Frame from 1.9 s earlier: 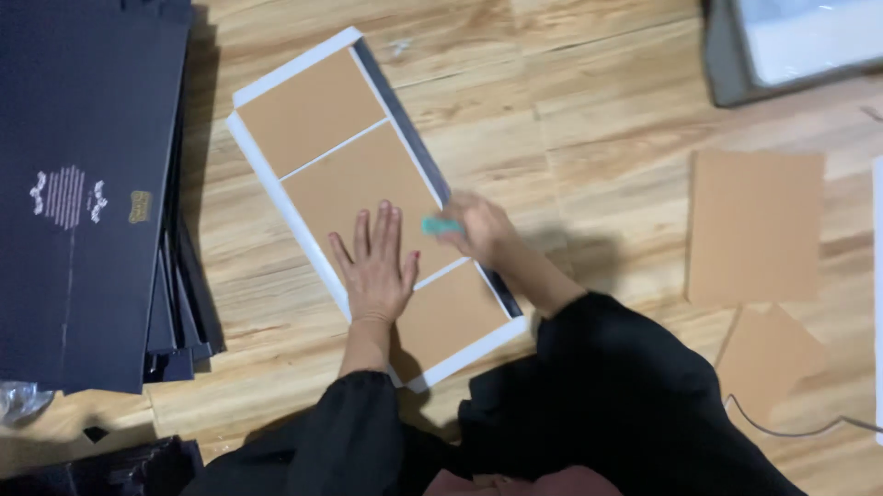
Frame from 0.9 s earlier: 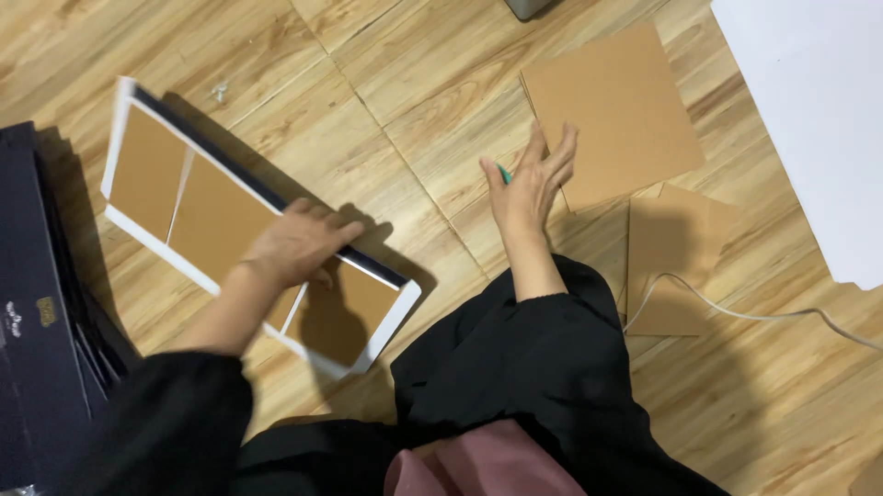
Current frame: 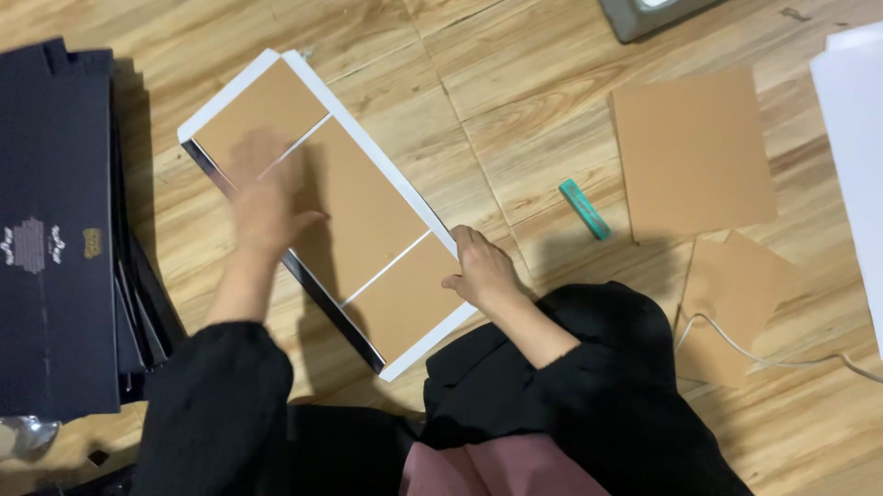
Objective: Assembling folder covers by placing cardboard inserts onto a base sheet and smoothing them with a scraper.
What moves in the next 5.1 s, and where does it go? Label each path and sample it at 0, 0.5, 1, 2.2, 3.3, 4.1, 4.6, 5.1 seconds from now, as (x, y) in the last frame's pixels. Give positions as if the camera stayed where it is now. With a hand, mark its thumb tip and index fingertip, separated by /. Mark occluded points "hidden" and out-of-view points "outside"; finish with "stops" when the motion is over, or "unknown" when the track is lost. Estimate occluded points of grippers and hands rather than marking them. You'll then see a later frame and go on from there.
navy folder cover with brown cardboard inserts: (338, 214) (338, 210) (331, 215) (319, 206) (316, 198) (319, 202) stops
teal scraper: (585, 209) (585, 209) (585, 209) (429, 237) (341, 108) (306, 94) (292, 49) (322, 135)
left hand: (316, 214)/(283, 141) (341, 213)/(365, 130) (419, 248)/(409, 194) (386, 231)/(395, 199) stops
right hand: (446, 284)/(455, 240) (449, 287)/(438, 232) (448, 292)/(434, 245) (439, 256)/(432, 235) (347, 123)/(346, 109) (319, 104)/(312, 85) (299, 75)/(295, 60) (314, 130)/(317, 118)

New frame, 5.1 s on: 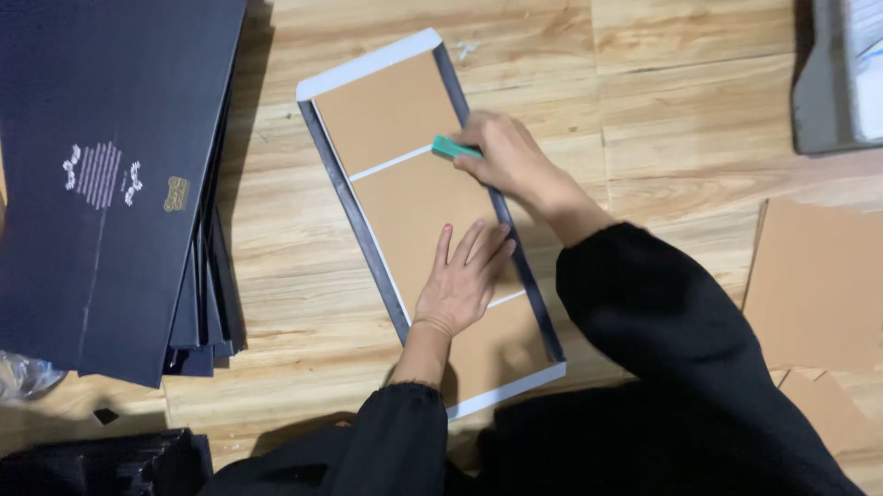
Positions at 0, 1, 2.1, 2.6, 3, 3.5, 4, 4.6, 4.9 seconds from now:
navy folder cover with brown cardboard inserts: (430, 227) (433, 226) (444, 253) (447, 290) (441, 265) (444, 207) (457, 199) stops
teal scraper: (457, 150) (544, 306) (660, 293) (748, 264) stops
left hand: (493, 280)/(515, 246) (487, 273)/(501, 237) (543, 300)/(554, 295) (534, 371)/(567, 290) (565, 354)/(579, 266) (531, 193)/(493, 154) (545, 193)/(544, 158) (522, 187)/(517, 152) (521, 193)/(514, 155)
right hand: (455, 145)/(460, 132) (544, 327)/(558, 317) (649, 323)/(684, 304) (685, 333)/(650, 314) (608, 367)/(595, 325) (542, 382)/(554, 376) (880, 84)/(874, 85) (724, 55)/(698, 46) (508, 29)/(483, 15)

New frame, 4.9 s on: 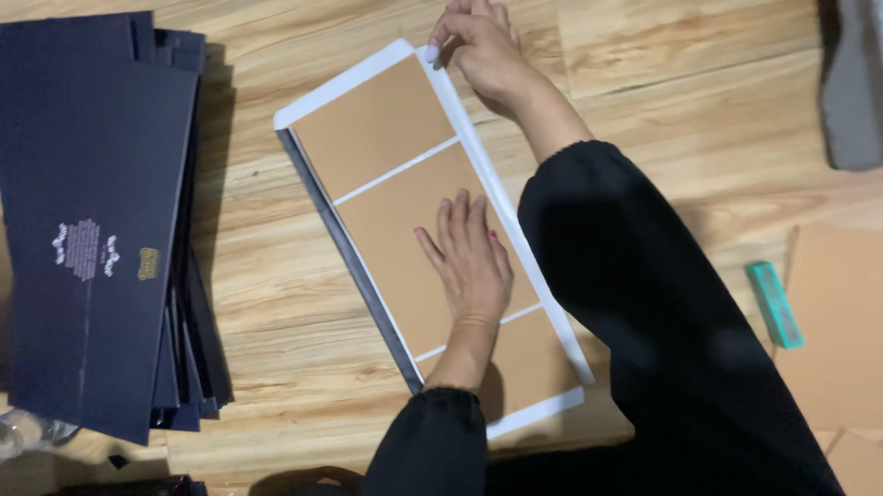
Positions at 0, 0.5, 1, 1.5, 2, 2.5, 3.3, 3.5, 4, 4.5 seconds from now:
navy folder cover with brown cardboard inserts: (436, 245) (436, 245) (436, 245) (436, 245) (436, 245) (436, 245) (432, 264) (432, 267) (398, 295) (396, 286)
teal scraper: (775, 304) (775, 304) (775, 304) (775, 304) (775, 304) (775, 304) (775, 304) (775, 304) (645, 269) (528, 424)
left hand: (492, 238)/(480, 198) (484, 240)/(469, 198) (475, 242)/(459, 202) (475, 243)/(463, 202) (477, 243)/(465, 203) (512, 282)/(543, 229) (473, 314)/(543, 265) (478, 319)/(526, 269) (469, 333)/(475, 285) (446, 316)/(467, 281)
right hand: (462, 66)/(431, 56) (486, 121)/(461, 124) (560, 271)/(526, 261) (471, 163)/(464, 134) (519, 225)/(499, 201) (608, 411)/(598, 380) (555, 430)/(557, 364) (552, 430)/(541, 366) (650, 289)/(655, 274) (536, 429)/(539, 415)

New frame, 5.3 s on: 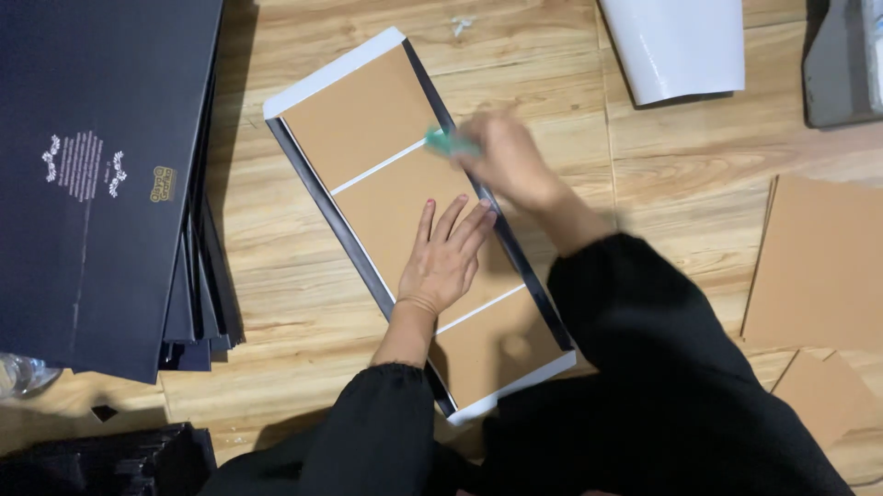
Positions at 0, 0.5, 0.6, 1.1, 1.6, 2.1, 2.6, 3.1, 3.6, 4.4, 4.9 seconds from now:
navy folder cover with brown cardboard inserts: (422, 231) (425, 227) (425, 229) (424, 229) (428, 230) (425, 237) (417, 231) (416, 236) (440, 242) (420, 283) (408, 276)
teal scraper: (453, 143) (423, 50) (411, 63) (448, 97) (470, 175) (509, 282) (566, 349) (673, 278) (668, 304) (668, 304) (601, 211)
left hand: (473, 251)/(494, 214) (471, 253)/(488, 221) (471, 255)/(491, 216) (477, 248)/(495, 212) (475, 248)/(486, 216) (474, 252)/(494, 212) (459, 290)/(498, 210) (453, 275)/(510, 207) (484, 278)/(493, 196) (514, 318)/(606, 260) (508, 312)/(570, 257)
right hand: (455, 143)/(461, 141) (424, 73)/(434, 61) (418, 80)/(425, 69) (448, 116)/(446, 98) (473, 185)/(479, 173) (523, 295)/(524, 282) (579, 362)/(582, 340) (675, 299)/(726, 268) (663, 313)/(627, 286) (568, 320)/(578, 275) (594, 223)/(603, 203)

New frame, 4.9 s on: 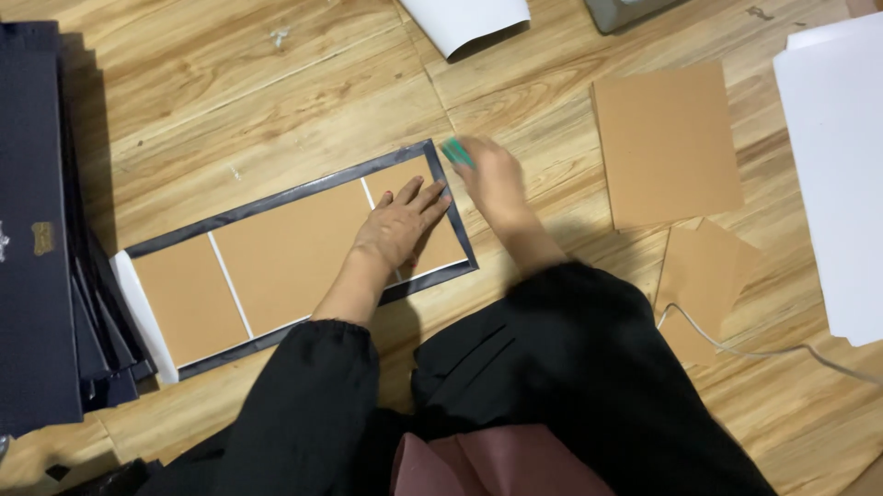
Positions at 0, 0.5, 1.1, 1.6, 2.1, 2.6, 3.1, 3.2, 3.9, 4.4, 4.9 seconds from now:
navy folder cover with brown cardboard inserts: (301, 258) (298, 259) (303, 264) (302, 254) (304, 258) (293, 272) (265, 256) (301, 276) (324, 282) (322, 280) (316, 281)
teal scraper: (459, 154) (461, 215) (495, 243) (465, 150) (476, 283) (566, 224) (560, 234) stops
left hand: (406, 267)/(443, 201) (409, 266)/(438, 199) (406, 273)/(437, 204) (406, 270)/(436, 202) (427, 249)/(468, 195) (388, 216)/(401, 207) (55, 289)/outside (124, 305)/(57, 301) (453, 317)/(435, 200) (464, 303)/(431, 196) (458, 293)/(448, 195)
right hand: (455, 166)/(456, 146) (467, 227)/(463, 212) (483, 229)/(479, 230) (458, 172)/(462, 150) (497, 289)/(488, 274) (564, 218)/(572, 199) (550, 227)/(502, 217) (487, 254)/(484, 211) (459, 222)/(470, 201) (475, 235)/(462, 212) (436, 275)/(446, 226)

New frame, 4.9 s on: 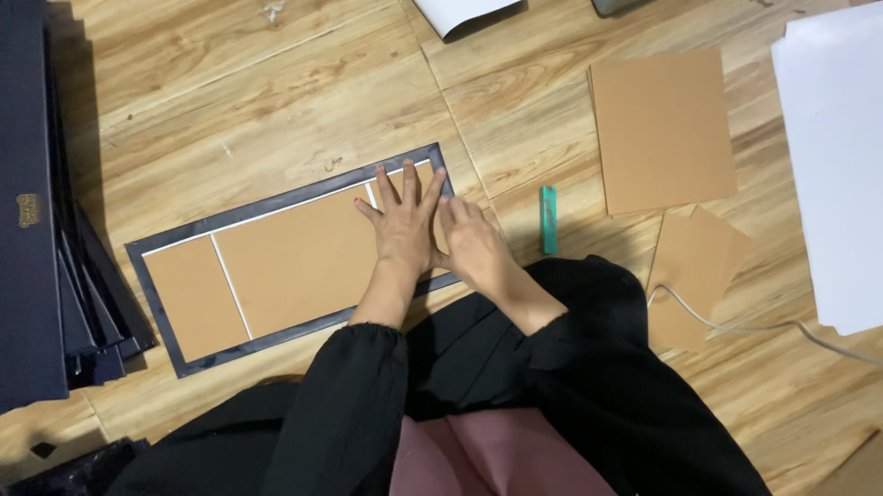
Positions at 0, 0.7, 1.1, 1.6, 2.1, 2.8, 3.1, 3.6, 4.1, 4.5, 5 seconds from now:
navy folder cover with brown cardboard inserts: (308, 262) (308, 260) (306, 263) (308, 266) (313, 265) (326, 275) (293, 229) (141, 224) outside stops
teal scraper: (548, 219) (442, 165) (460, 247) (469, 194) (460, 243) (567, 200) (583, 192) (586, 198) (588, 206) (588, 206) hidden
curled glossy white base sheet: (462, 12) (462, 12) (462, 12) (462, 12) (462, 12) (462, 12) (462, 12) (462, 12) outside (466, 167) (472, 219)
left hand: (450, 274)/(441, 175) (460, 277)/(432, 179) (450, 282)/(432, 181) (452, 283)/(430, 182) (456, 279)/(419, 171) (328, 283)/(304, 205) (276, 248)/(266, 199) unknown
right hand: (428, 256)/(439, 207) (451, 186)/(450, 157) (475, 266)/(468, 243) (466, 215)/(474, 184) (475, 263)/(462, 242) (544, 212)/(576, 200) (557, 183)/(574, 171) (480, 15)/(496, 38) (500, 40)/(467, 21) (704, 218)/(690, 171) (653, 286)/(704, 228)

